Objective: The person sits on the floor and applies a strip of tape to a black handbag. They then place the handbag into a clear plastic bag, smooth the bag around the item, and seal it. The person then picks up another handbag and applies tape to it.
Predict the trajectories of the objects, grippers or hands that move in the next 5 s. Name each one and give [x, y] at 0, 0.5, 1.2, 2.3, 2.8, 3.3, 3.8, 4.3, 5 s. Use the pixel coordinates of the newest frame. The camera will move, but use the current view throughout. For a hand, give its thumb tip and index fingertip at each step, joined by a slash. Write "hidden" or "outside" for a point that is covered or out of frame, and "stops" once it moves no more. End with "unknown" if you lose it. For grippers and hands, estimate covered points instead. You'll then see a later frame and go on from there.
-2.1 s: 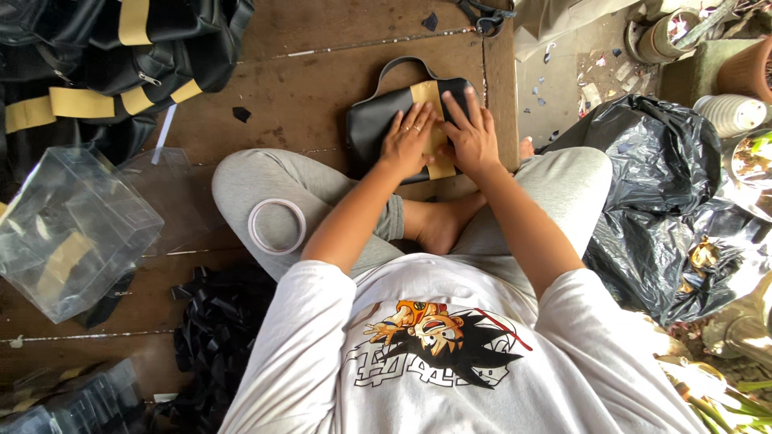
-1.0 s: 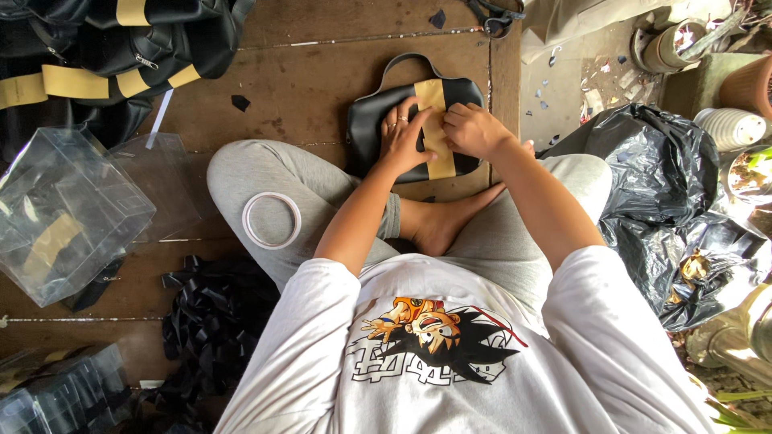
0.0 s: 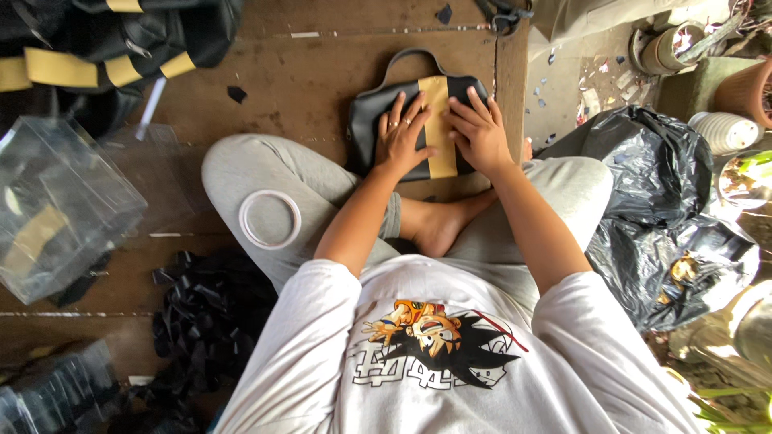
blue tape dispenser: hidden hidden hidden outside outside outside outside [63, 178] [277, 85]
left hand: [436, 154]/[431, 108] [435, 146]/[437, 110] [434, 147]/[438, 120] [245, 361]/[224, 349] outside outside [199, 423]/[198, 409] [127, 214]/[42, 186] [249, 110]/[247, 60]
right hand: [449, 131]/[447, 109] [448, 145]/[445, 129] [443, 147]/[435, 102] [451, 153]/[437, 125] [454, 151]/[437, 127] [450, 148]/[435, 125] [452, 152]/[436, 124] [453, 150]/[436, 122] [452, 158]/[441, 125]

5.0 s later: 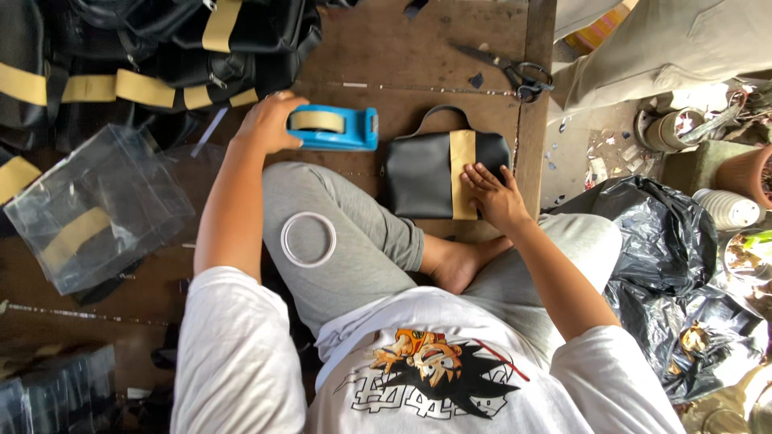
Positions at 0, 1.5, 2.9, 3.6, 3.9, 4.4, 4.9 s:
left hand: [299, 145]/[304, 105] [459, 198]/[457, 170] [458, 207]/[462, 171] stops
right hand: [468, 205]/[461, 176] [346, 115]/[357, 122] [406, 113]/[406, 115] [472, 184]/[490, 174] [463, 188]/[485, 178] [463, 190]/[494, 175] [465, 170]/[497, 156]

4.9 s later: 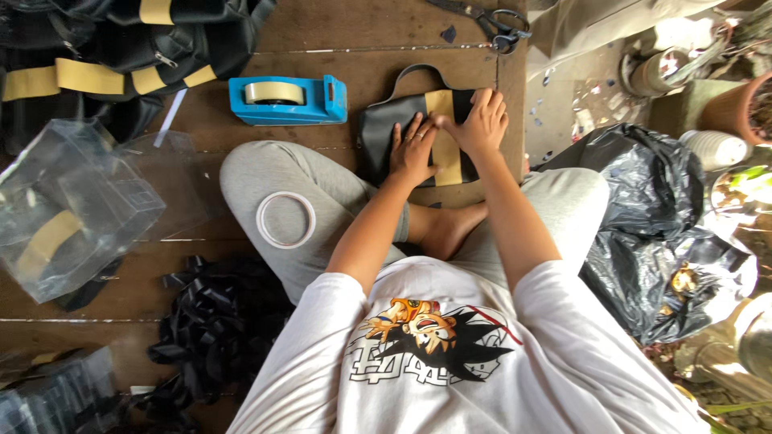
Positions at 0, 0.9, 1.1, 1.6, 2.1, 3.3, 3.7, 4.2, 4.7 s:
black handbag with tan paper band: [425, 137] [425, 137] [425, 137] [431, 156] [421, 144] [426, 148] [414, 156] [399, 149] [398, 135]
left hand: [438, 172]/[437, 125] [439, 172]/[436, 125] [435, 172]/[435, 128] [393, 121]/[371, 123] [419, 127]/[387, 83] [419, 137]/[416, 140] [396, 130]/[396, 137] [384, 128]/[382, 126] [364, 124]/[365, 114]
right hand: [443, 126]/[475, 107] [448, 157]/[479, 118] [445, 155]/[472, 101] [474, 127]/[480, 116] [426, 214]/[451, 172] [432, 117]/[430, 117] [408, 125]/[413, 134] [444, 132]/[442, 126] [495, 163]/[473, 137]

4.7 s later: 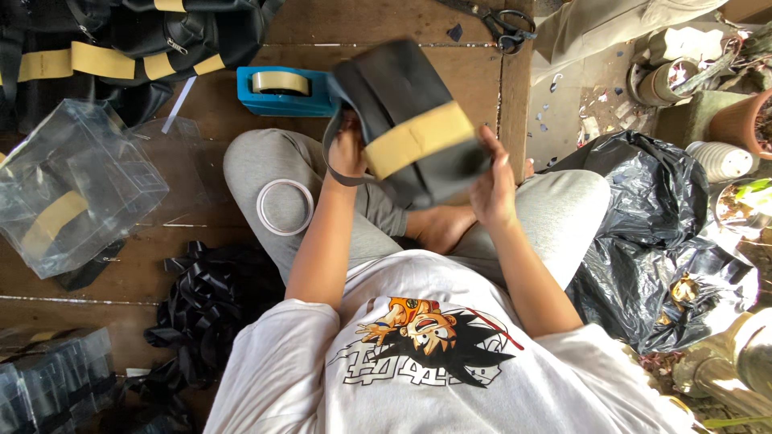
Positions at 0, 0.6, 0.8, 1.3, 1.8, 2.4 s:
black handbag with tan paper band: [408, 123] [381, 122] [384, 122] [404, 194] [407, 201] [400, 219]
left hand: [374, 112]/[376, 103] [368, 133]/[372, 124] [362, 149]/[366, 143] [365, 193]/[366, 192] [379, 208]/[372, 211] [394, 204]/[398, 208]
right hand: [504, 154]/[483, 129] [479, 192]/[486, 170] [545, 199]/[512, 173] [520, 286]/[479, 167] [585, 247]/[503, 135] [497, 254]/[454, 150]

